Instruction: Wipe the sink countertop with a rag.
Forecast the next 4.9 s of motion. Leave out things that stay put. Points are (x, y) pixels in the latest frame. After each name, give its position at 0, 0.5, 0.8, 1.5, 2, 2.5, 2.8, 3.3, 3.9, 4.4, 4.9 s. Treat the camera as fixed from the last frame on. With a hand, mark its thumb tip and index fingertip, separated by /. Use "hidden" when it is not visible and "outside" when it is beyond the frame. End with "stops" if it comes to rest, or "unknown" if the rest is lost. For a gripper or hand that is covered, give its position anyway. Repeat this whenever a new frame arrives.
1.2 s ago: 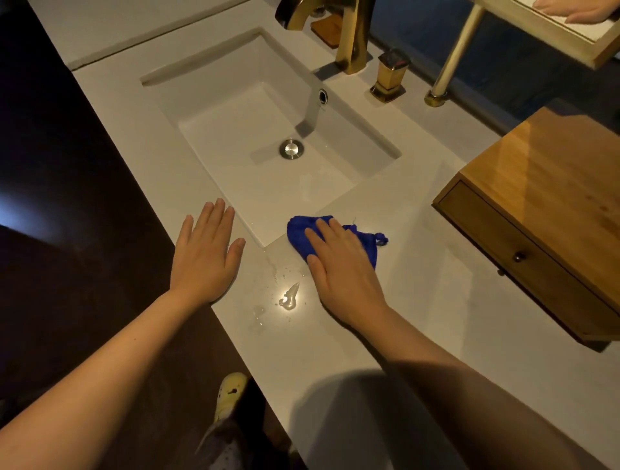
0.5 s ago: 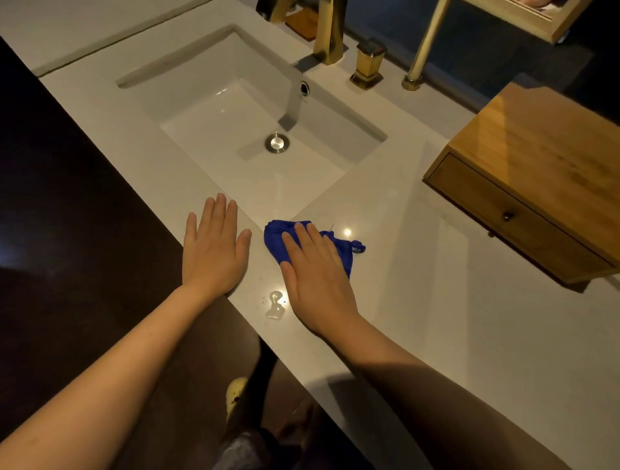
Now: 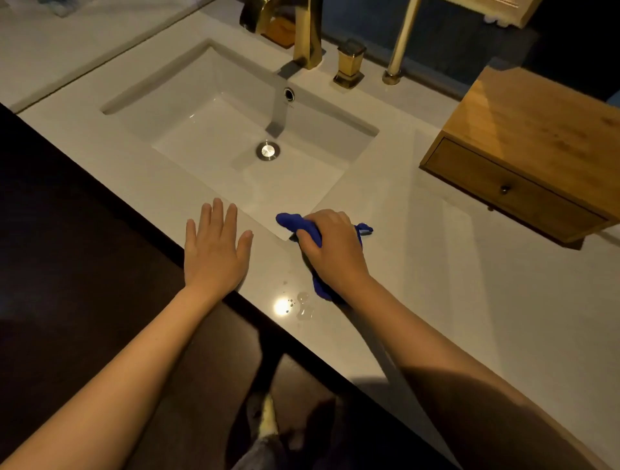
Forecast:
blue rag: (320, 242) (364, 266) (344, 268) (352, 181) (305, 273) (324, 290) (291, 268) (212, 219) (299, 245) (280, 246) (251, 258)
left hand: (245, 230)/(228, 203) (246, 231)/(229, 202) (246, 231)/(230, 202) (245, 231)/(228, 201) (246, 231)/(231, 202) (189, 214)/(179, 186) (188, 213)/(179, 184) (172, 209)/(175, 185) (176, 222)/(163, 194) (179, 221)/(166, 192) (195, 237)/(181, 203)
right hand: (303, 230)/(302, 235) (384, 275)/(373, 238) (328, 293)/(323, 256) (337, 191)/(337, 172) (284, 294)/(291, 261) (298, 297)/(328, 272) (260, 266)/(297, 251) (183, 227)/(207, 199) (292, 258)/(289, 228) (264, 258)/(275, 227) (222, 264)/(247, 234)

